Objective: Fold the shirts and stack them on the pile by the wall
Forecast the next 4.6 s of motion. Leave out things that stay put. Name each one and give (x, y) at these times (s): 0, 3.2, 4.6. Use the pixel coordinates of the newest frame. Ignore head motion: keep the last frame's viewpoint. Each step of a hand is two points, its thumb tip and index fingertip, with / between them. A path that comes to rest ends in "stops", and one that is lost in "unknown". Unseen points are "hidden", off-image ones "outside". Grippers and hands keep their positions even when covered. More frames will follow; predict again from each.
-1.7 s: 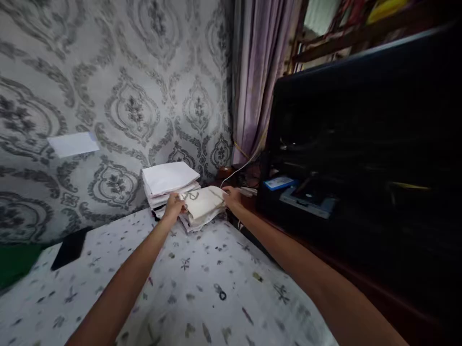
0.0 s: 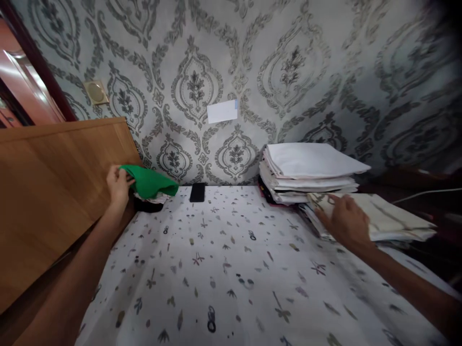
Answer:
green polo shirt: (149, 182) outside outside
right hand: (314, 205)/(322, 197) outside (283, 311)/(280, 290)

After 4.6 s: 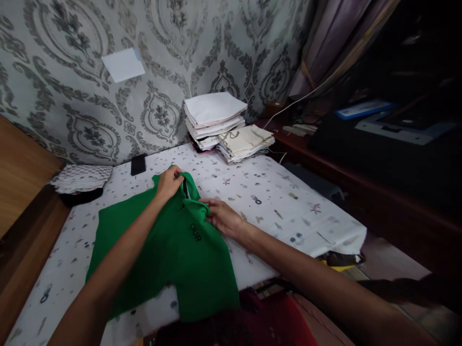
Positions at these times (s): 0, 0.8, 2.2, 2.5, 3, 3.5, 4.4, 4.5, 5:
green polo shirt: (167, 245) (162, 248) (166, 244) (165, 243) (171, 238) (178, 239) (173, 236) (172, 235) (173, 230)
left hand: (181, 177)/(182, 176) (191, 215)/(194, 211) (204, 199)/(204, 199) (193, 183)/(195, 181) (201, 177)/(201, 177) (166, 176)/(164, 174) (119, 207)/(117, 208) (113, 202)/(112, 205) (119, 199)/(119, 199)
right hand: (201, 210)/(200, 201) (196, 196)/(199, 201) (209, 200)/(212, 206) (211, 216)/(213, 214) (220, 205)/(222, 206) (205, 184)/(202, 175) (178, 172)/(181, 170) (179, 168)/(179, 167) (179, 164)/(178, 159)

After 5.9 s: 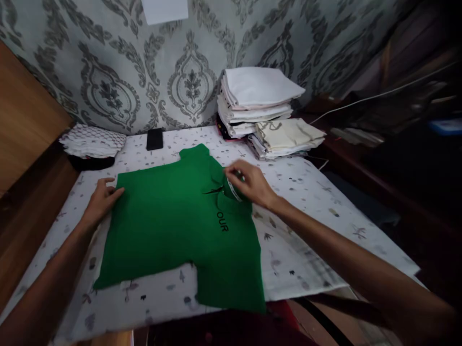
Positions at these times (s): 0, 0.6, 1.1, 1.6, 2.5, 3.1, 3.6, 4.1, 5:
green polo shirt: (184, 219) (183, 224) (179, 225) (190, 230) (189, 223) (189, 225) (182, 221) (182, 220) (179, 227)
left hand: (125, 188)/(116, 179) (114, 240)/(113, 232) (112, 253)/(115, 245) (216, 186)/(220, 185) (233, 175)/(235, 177) (181, 169)/(181, 164) (142, 177)/(143, 169) (128, 178)/(131, 177) (117, 201)/(127, 200)
right hand: (227, 174)/(224, 175) (244, 256)/(249, 239) (253, 279)/(247, 274) (246, 194)/(251, 201) (251, 200)/(250, 207) (235, 185)/(232, 177) (206, 161)/(207, 163) unknown

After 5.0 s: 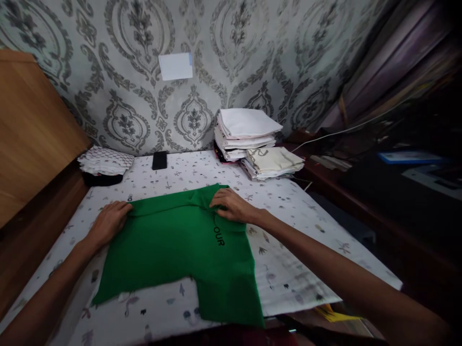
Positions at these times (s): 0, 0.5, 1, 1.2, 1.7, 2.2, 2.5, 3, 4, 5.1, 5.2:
green polo shirt: (180, 240) (184, 241) (184, 241) (182, 241) (181, 241) (181, 238) (179, 241) (180, 238) (181, 229) stops
left hand: (125, 213)/(132, 213) (123, 213)/(130, 209) (132, 201)/(132, 200) (144, 203)/(144, 192) (146, 208)/(146, 197) (125, 269)/(134, 245) (139, 294)/(151, 267) (231, 299)/(234, 283) (206, 216)/(202, 217) stops
right hand: (217, 211)/(211, 210) (198, 204)/(196, 208) (184, 206)/(185, 192) (180, 210)/(182, 192) (188, 203)/(190, 191) (257, 270)/(239, 267) (243, 285)/(229, 283) (241, 267)/(232, 265) (245, 237)/(237, 225) (254, 236)/(245, 228) (260, 232)/(250, 223)

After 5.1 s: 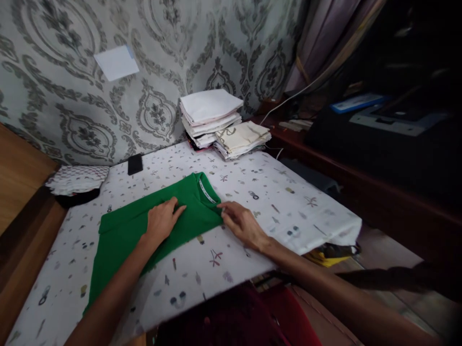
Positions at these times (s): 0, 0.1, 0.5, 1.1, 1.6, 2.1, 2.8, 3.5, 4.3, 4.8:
left hand: (182, 205)/(175, 208) (181, 205)/(175, 207) (177, 203)/(176, 207) (169, 203)/(168, 205) (106, 295)/(110, 288) (95, 283)/(98, 286) (99, 261)/(101, 257) (96, 249)/(98, 246) (99, 227)/(101, 223) (139, 221)/(143, 215)
right hand: (223, 213)/(216, 208) (228, 208)/(219, 203) (223, 215)/(217, 210) (179, 224)/(174, 224) (174, 209)/(170, 205) (180, 208)/(176, 209) (178, 202)/(178, 199) (180, 200)/(180, 201) (180, 200)/(179, 201) (182, 183)/(179, 174)

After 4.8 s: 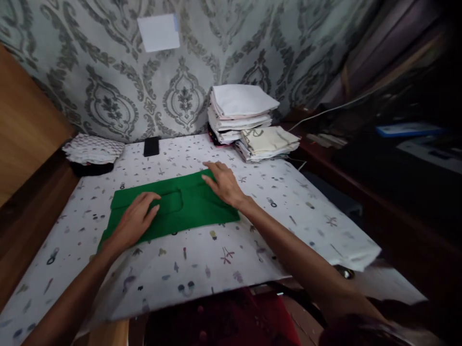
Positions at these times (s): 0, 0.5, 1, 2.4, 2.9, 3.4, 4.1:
left hand: (159, 205)/(162, 200) (210, 186)/(208, 186) (207, 186)/(208, 185) (205, 187)/(205, 186) (210, 179)/(215, 174) (208, 179)/(215, 174) (206, 185)/(206, 185)
right hand: (206, 176)/(203, 166) (230, 202)/(224, 192) (234, 201)/(226, 193) (233, 208)/(226, 195) (222, 174)/(217, 170) (224, 175)/(220, 171) (238, 200)/(234, 202)

